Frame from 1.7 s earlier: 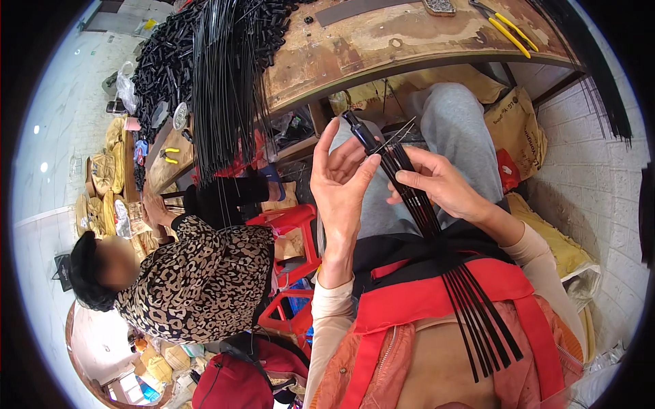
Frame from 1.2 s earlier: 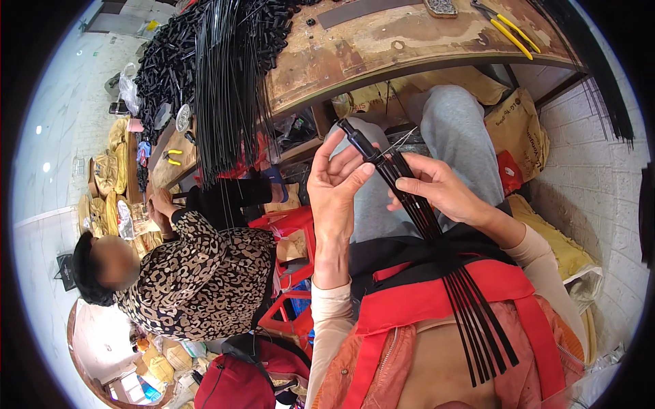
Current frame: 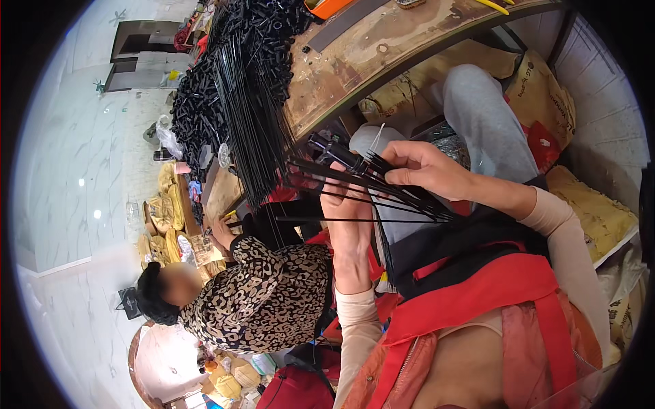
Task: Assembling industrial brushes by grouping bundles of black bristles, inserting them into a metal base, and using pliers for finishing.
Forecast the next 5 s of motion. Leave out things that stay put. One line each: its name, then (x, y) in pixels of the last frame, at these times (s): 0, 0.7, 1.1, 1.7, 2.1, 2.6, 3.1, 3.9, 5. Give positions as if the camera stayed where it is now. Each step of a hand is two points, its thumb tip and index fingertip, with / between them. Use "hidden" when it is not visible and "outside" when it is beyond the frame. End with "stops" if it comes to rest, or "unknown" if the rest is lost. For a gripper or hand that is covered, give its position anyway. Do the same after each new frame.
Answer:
bundle of black ribs with plastic hub: (381, 186) (379, 181) (378, 179) (360, 163) (362, 167) (364, 165) (366, 172) (388, 165) (385, 169)
yellow-handled pliers: (491, 4) (491, 4) (491, 4) (491, 4) (491, 4) (491, 4) (491, 4) (491, 4) (456, 148)
left hand: (361, 178)/(350, 158) (358, 170)/(353, 149) (355, 174)/(350, 149) (360, 155)/(352, 143) (372, 153)/(359, 146) (378, 150)/(368, 141) (378, 157)/(375, 150) (396, 149)/(400, 143) (414, 160)/(410, 146)
right hand: (390, 180)/(382, 173) (388, 171)/(379, 172) (385, 173)/(377, 174) (378, 166)/(373, 160) (380, 162)/(381, 151) (384, 164)/(387, 156) (388, 163)/(390, 163) (404, 162)/(381, 162) (473, 155)/(443, 134)

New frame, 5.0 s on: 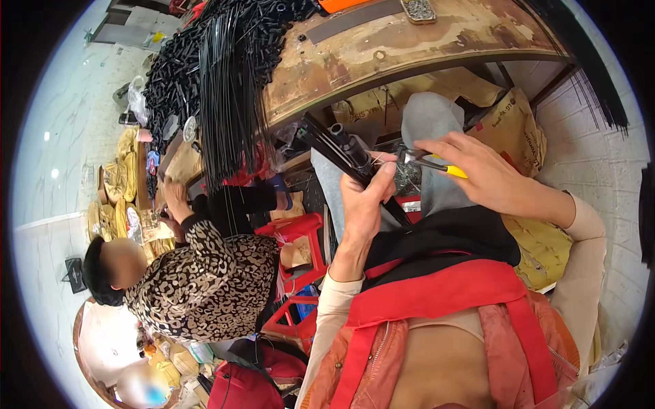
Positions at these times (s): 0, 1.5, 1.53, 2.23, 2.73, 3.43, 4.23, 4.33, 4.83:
bundle of black ribs with plastic hub: (360, 172) (369, 174) (369, 173) (372, 164) (364, 168) (366, 188) (361, 181) (361, 181) (355, 170)
yellow-handled pliers: (438, 164) (450, 185) (451, 184) (443, 164) (435, 139) (446, 197) (445, 195) (444, 194) (427, 167)
left hand: (391, 167)/(390, 153) (391, 179)/(401, 158) (391, 179)/(402, 160) (405, 163)/(402, 149) (393, 167)/(386, 166) (397, 195)/(388, 188) (390, 188)/(398, 161) (391, 189)/(403, 162) (384, 173)/(394, 151)
right hand: (450, 173)/(424, 148) (444, 172)/(464, 209) (443, 165)/(465, 222) (444, 186)/(441, 174) (456, 146)/(412, 121) (461, 241)/(436, 202) (461, 235)/(454, 220) (451, 221)/(448, 199) (443, 182)/(444, 160)

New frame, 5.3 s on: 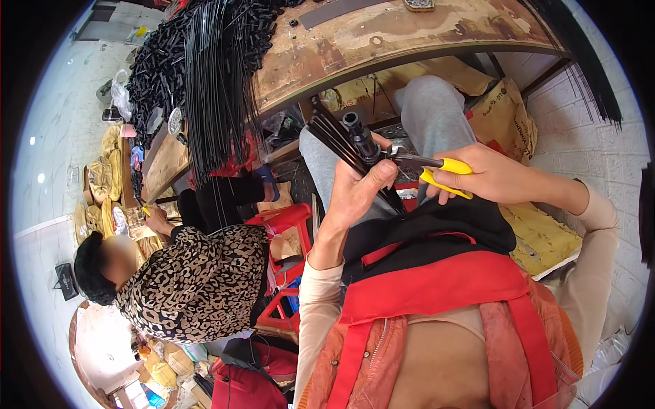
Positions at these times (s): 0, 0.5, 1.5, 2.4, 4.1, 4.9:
bundle of black ribs with plastic hub: (363, 161) (368, 175) (365, 122) (363, 152) (367, 158) (356, 162)
yellow-handled pliers: (435, 171) (448, 183) (418, 3) outside (429, 146) (383, 97)
left hand: (392, 163)/(389, 153) (401, 183)/(393, 167) (377, 112)/(383, 100) (379, 141)/(384, 129) (365, 162)/(392, 131) (345, 166)/(366, 112)
right hand: (435, 175)/(436, 181) (448, 190)/(456, 207) (436, 2)/outside outside (402, 151)/(399, 143) (382, 148)/(377, 127)

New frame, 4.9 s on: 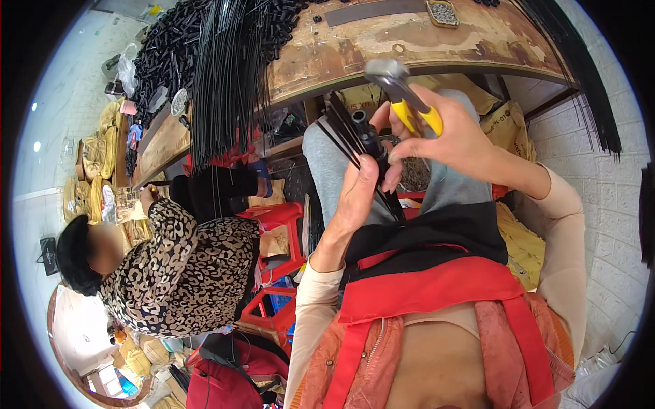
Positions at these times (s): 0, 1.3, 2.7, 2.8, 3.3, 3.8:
bundle of black ribs with plastic hub: (372, 161) (382, 177) (427, 188) (424, 190) (432, 188) (421, 136)
yellow-handled pliers: (405, 99) (442, 169) (459, 52) stops
left hand: (366, 161)/(384, 113) (363, 162)/(395, 154) (421, 176)/(422, 159) (418, 179)/(415, 167) (422, 168)/(415, 161) (407, 113)/(410, 108)
right hand: (399, 149)/(396, 128) (448, 186)/(449, 166) (432, 179)/(436, 167) (427, 183)/(431, 169) (441, 180)/(445, 156) (463, 34)/(458, 29)

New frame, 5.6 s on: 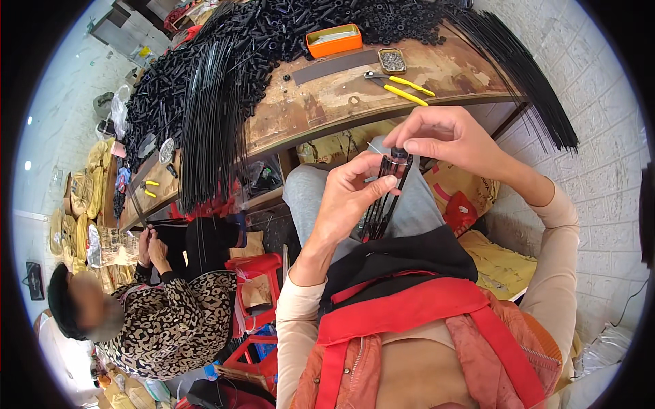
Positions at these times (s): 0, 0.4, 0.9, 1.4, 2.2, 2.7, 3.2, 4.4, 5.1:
bundle of black ribs with plastic hub: (384, 199) (387, 198) (393, 200) (397, 199) (345, 192) (340, 193) (342, 190) (358, 203) (367, 219)
yellow-handled pliers: (399, 86) (399, 86) (399, 86) (399, 86) (399, 86) (399, 86) (399, 86) (386, 149) (410, 193)
black plastic end cap: (399, 154) (404, 154) (411, 160) (405, 171) (315, 152) (307, 151) (300, 143) (336, 174) (343, 198)
left hand: (394, 180)/(397, 162) (398, 179)/(401, 163) (403, 179)/(402, 167) (392, 181)/(394, 174) (338, 165)/(307, 138) (319, 159)/(315, 140) (313, 143)/(311, 127) (360, 177)/(354, 147) (371, 214)/(369, 176)
right hand: (410, 149)/(402, 145) (413, 154)/(411, 150) (420, 175)/(423, 159) (417, 187)/(415, 169) (351, 197)/(347, 192) (338, 199)/(340, 194) (348, 185)/(359, 180) (408, 153)/(373, 127) (430, 209)/(418, 177)

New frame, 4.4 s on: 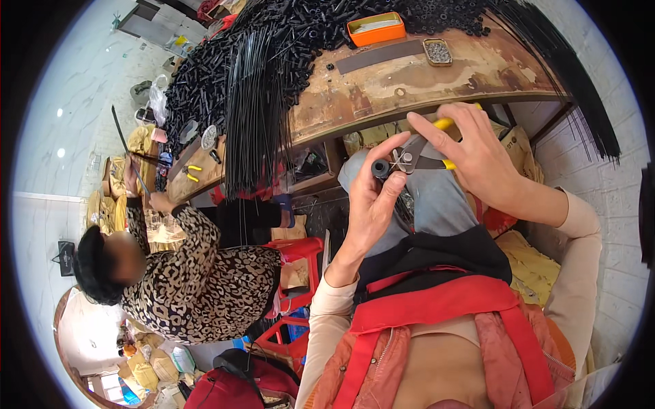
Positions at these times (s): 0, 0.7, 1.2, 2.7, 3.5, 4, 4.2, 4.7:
bundle of black ribs with plastic hub: (401, 199) (409, 216) (406, 220) (406, 210) (399, 153) (404, 189) (396, 199) (403, 208)
yellow-handled pliers: (432, 145) (454, 193) (457, 217) (453, 202) (432, 55) (455, 62) (453, 99) (447, 140)
black plastic end cap: (381, 169) (386, 194) (383, 197) (386, 193) (392, 132) (396, 162) (382, 163) (392, 168)
left hand: (405, 173)/(400, 141) (413, 212)/(414, 172) (408, 212)/(412, 179) (405, 204)/(400, 191) (399, 133)/(409, 125) (403, 164)/(416, 154) (390, 167)/(402, 145) (393, 171)/(411, 145)
right hand: (454, 150)/(419, 122) (472, 211)/(462, 178) (464, 223)/(461, 194) (446, 211)/(463, 225) (444, 56)/(438, 50) (437, 65)/(433, 68) (440, 110)/(428, 112) (439, 144)/(425, 146)

